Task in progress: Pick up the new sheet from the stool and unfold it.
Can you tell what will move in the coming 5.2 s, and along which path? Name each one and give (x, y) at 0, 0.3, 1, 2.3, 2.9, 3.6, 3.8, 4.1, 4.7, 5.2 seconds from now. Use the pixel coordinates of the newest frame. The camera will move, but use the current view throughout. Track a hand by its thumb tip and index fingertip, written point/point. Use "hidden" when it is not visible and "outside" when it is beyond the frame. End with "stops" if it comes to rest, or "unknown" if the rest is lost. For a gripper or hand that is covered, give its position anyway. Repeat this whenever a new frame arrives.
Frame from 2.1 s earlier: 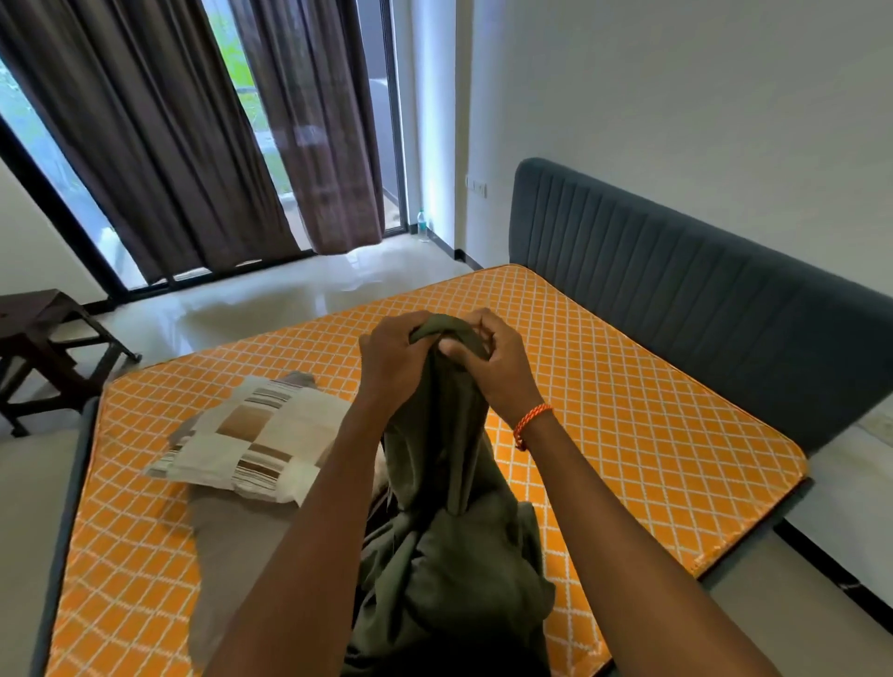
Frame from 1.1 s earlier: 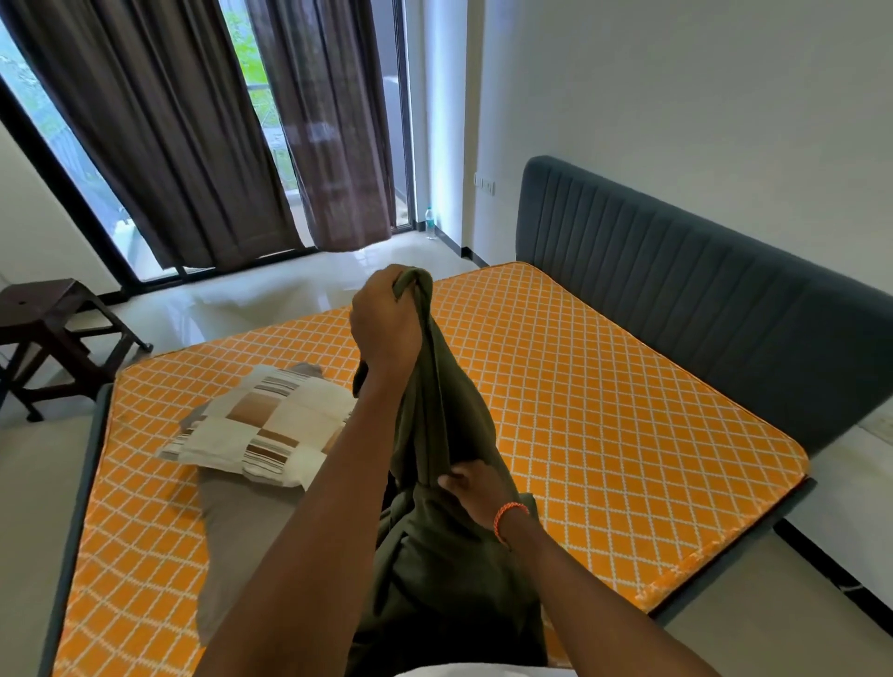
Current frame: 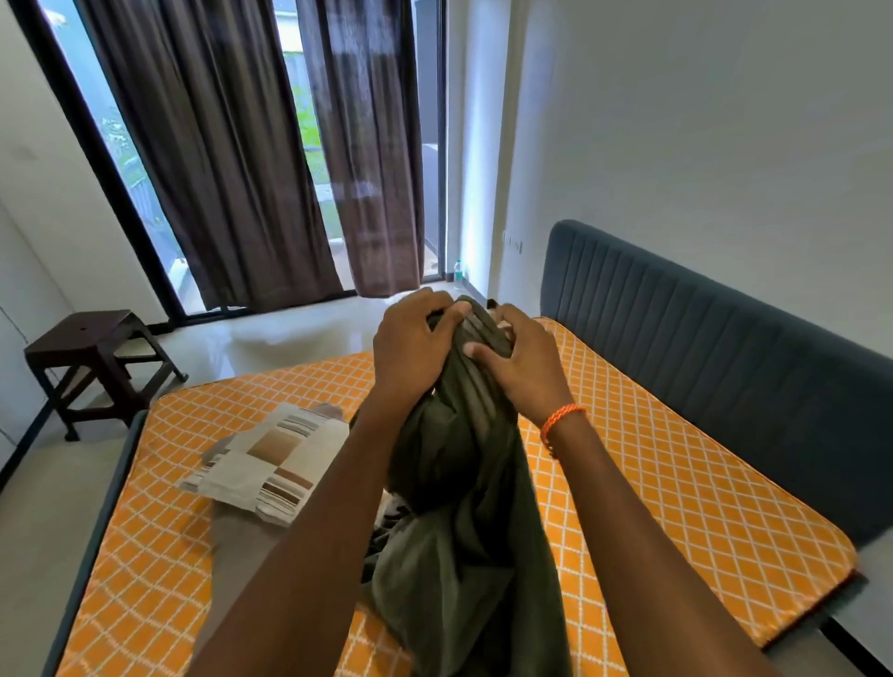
dark green bed sheet: (467, 510) (492, 527) (551, 474) (344, 13) (382, 293) (436, 481) (440, 487) (443, 490) (477, 497) (476, 556)
left hand: (459, 300)/(456, 319) (491, 280)/(488, 302) (516, 292)/(522, 255) unknown
right hand: (462, 344)/(483, 336) (497, 446)/(510, 464) (524, 269)/(506, 260) unknown

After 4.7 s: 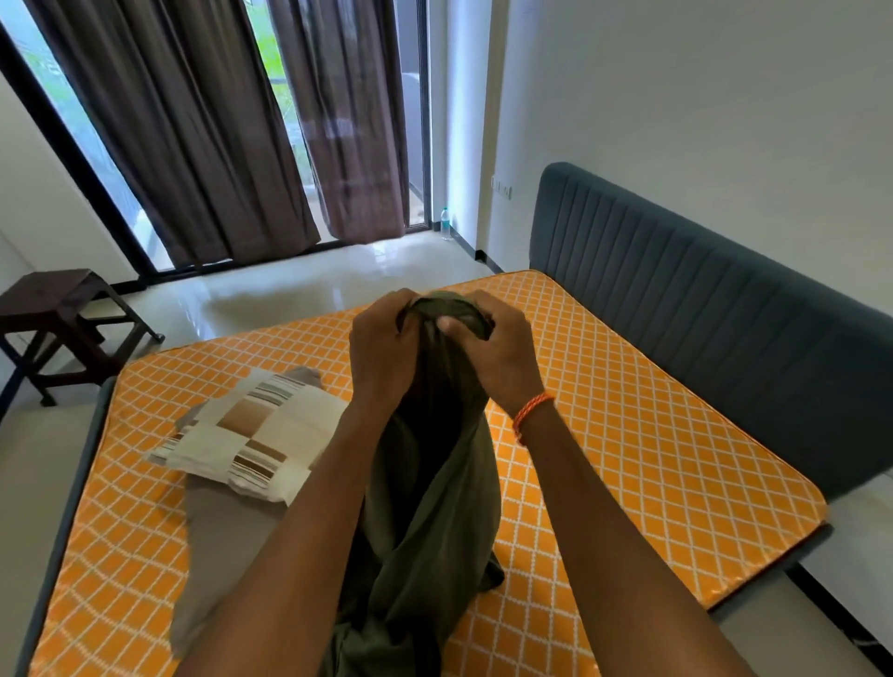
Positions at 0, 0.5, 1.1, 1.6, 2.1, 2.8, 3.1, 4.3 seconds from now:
dark green bed sheet: (426, 503) (427, 563) (418, 567) (411, 562) (420, 556) (413, 584) (464, 600) (720, 553)
left hand: (409, 310)/(422, 309) (411, 356)/(434, 329) (409, 365)/(431, 343) (383, 371)/(409, 345) (372, 365)/(390, 343) (405, 406)/(422, 382) (473, 400)/(472, 380) (627, 423)/(632, 420)
right hand: (443, 315)/(450, 309) (509, 476)/(504, 486) (496, 469)/(488, 465) (468, 521)/(480, 509) (510, 554)/(500, 564) (466, 423)/(465, 451) (511, 335)/(499, 356) outside

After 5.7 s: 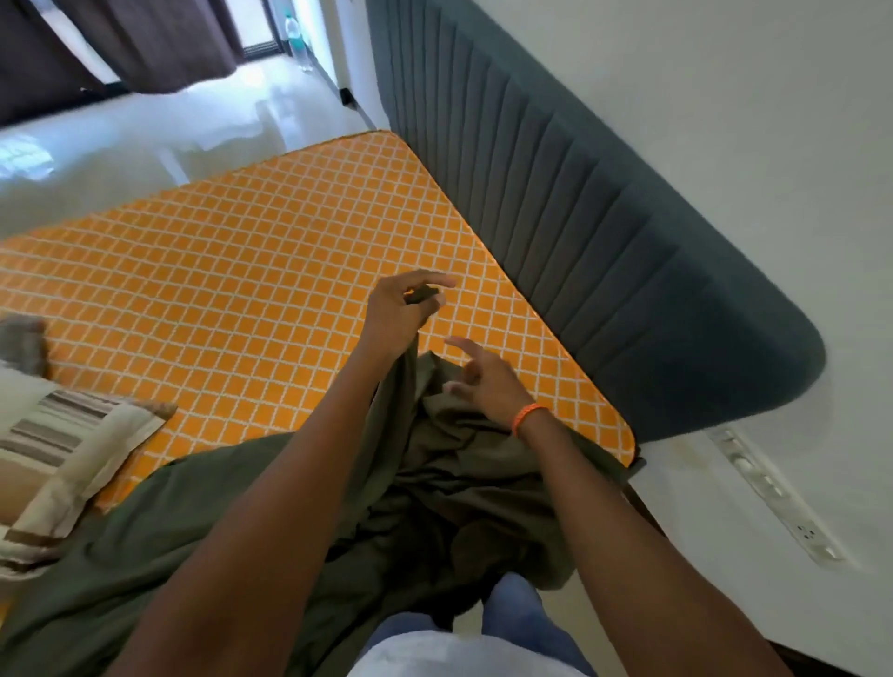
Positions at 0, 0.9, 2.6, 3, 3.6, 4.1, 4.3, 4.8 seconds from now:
dark green bed sheet: (419, 516) (364, 411) (371, 355) (371, 355) (376, 426) (385, 441) (379, 454) (352, 488)
left hand: (436, 297)/(447, 287) (301, 388)/(295, 365) unknown
right hand: (447, 390)/(445, 342) (429, 218)/(408, 209) unknown

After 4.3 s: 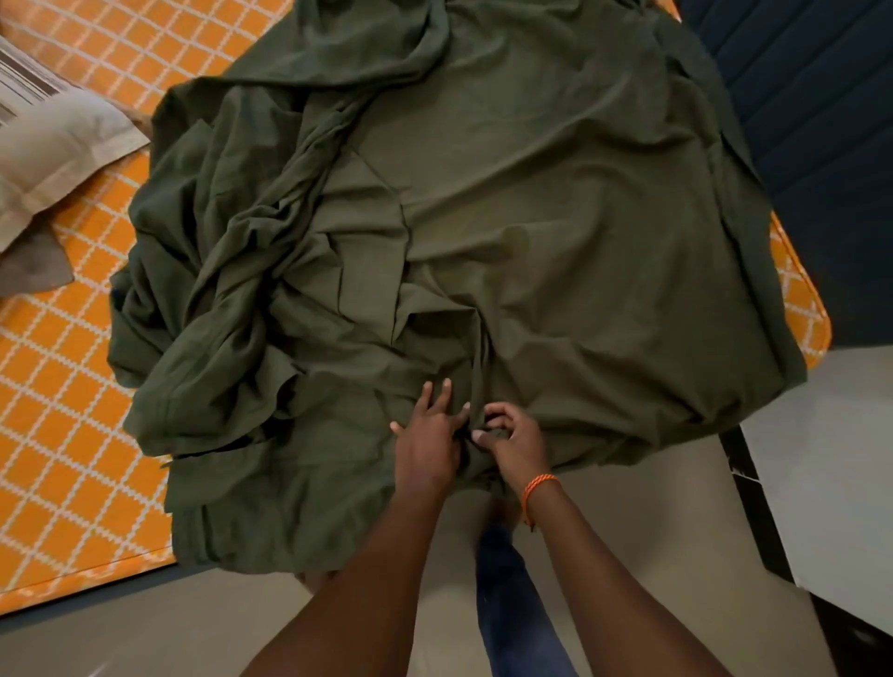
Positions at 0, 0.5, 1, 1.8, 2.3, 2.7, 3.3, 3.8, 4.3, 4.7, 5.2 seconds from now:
dark green bed sheet: (453, 251) (406, 277) (363, 293) (347, 299) (278, 289) (301, 307) (290, 288) (180, 263) (223, 238) (223, 238) (298, 267)
left hand: (453, 436)/(471, 403) (382, 450)/(376, 425) (288, 444)/(308, 435) (184, 436)/(208, 456) outside/(8, 437) (184, 439)/(144, 388) outside/(10, 333) outside outside (135, 391)/(129, 371) (152, 366)/(154, 353)
right hand: (470, 436)/(480, 416) (439, 449)/(439, 438) (320, 545)/(315, 542) (337, 465)/(376, 440) (358, 489)/(383, 446) (255, 482)/(270, 436) (126, 458)/(160, 393) outside outside (213, 393)/(194, 381) (357, 411)/(432, 394)

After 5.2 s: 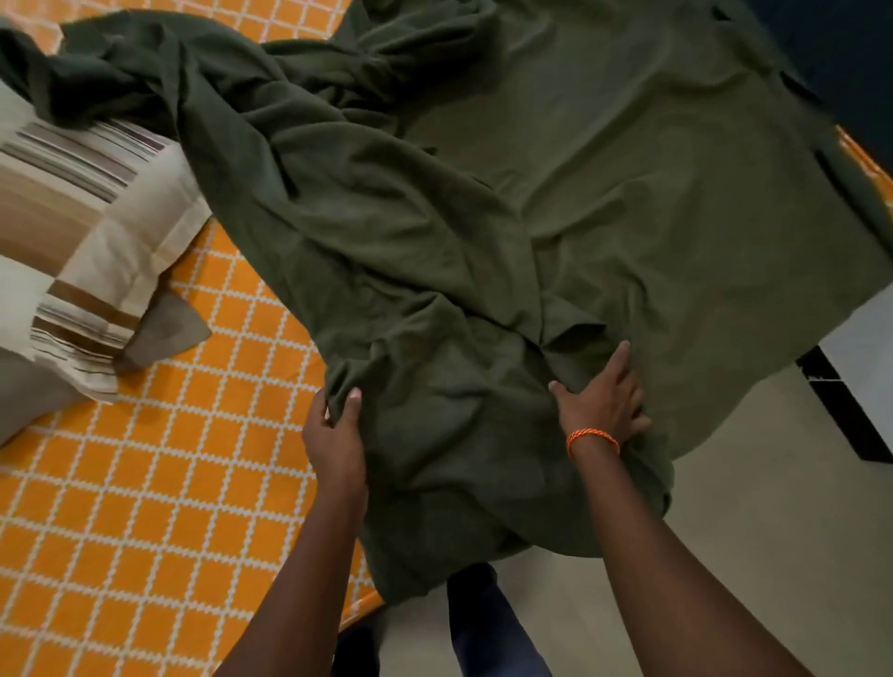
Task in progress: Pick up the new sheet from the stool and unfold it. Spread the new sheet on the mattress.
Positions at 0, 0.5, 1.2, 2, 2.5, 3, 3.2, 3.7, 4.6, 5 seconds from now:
dark green bed sheet: (516, 244) (490, 284) (426, 337) (252, 478) outside (49, 511) (425, 293) (425, 293) (425, 293) (722, 93)
left hand: (355, 389)/(345, 378) (321, 410)/(322, 388) (243, 465)/(260, 470) outside outside outside outside (442, 388)/(462, 372) (786, 190)/(811, 184) (888, 188)/outside
right hand: (548, 386)/(626, 349) (563, 364)/(583, 405) (451, 456)/(433, 431) outside/(144, 612) outside outside outside (539, 359)/(521, 357) (866, 211)/(879, 191) (888, 223)/outside

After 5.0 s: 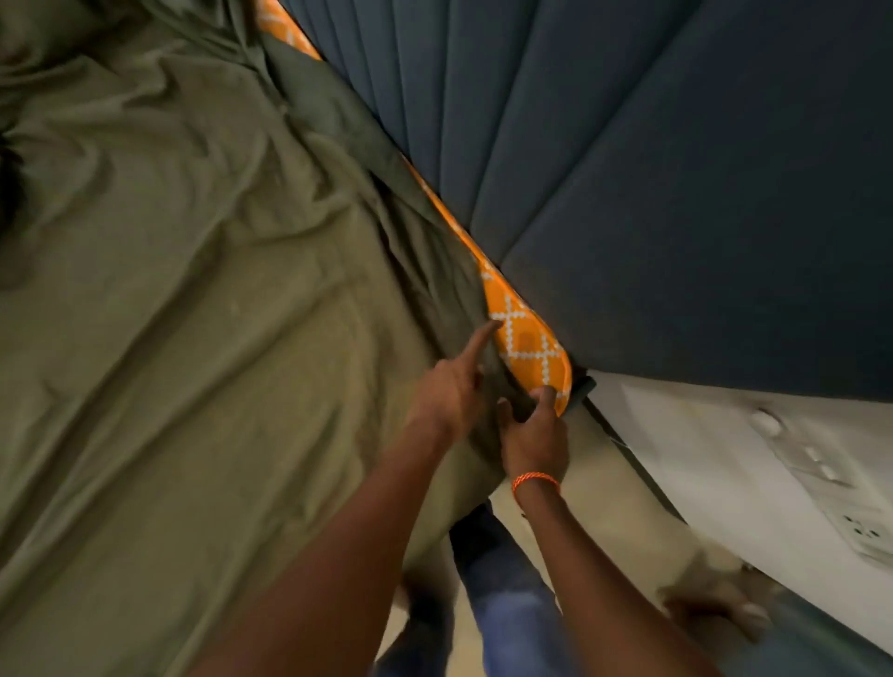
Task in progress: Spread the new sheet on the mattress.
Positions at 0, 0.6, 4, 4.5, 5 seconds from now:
dark green bed sheet: (209, 314) (259, 330) (276, 380) (225, 388) (211, 296)
left hand: (481, 373)/(491, 318) (556, 353)/(561, 335) (417, 529)/(429, 524) (378, 475)/(402, 471) (445, 419)/(361, 346)
right hand: (504, 401)/(525, 396) (592, 387)/(595, 392) (517, 447)/(507, 444) (460, 371)/(451, 363) (440, 283)/(484, 255)

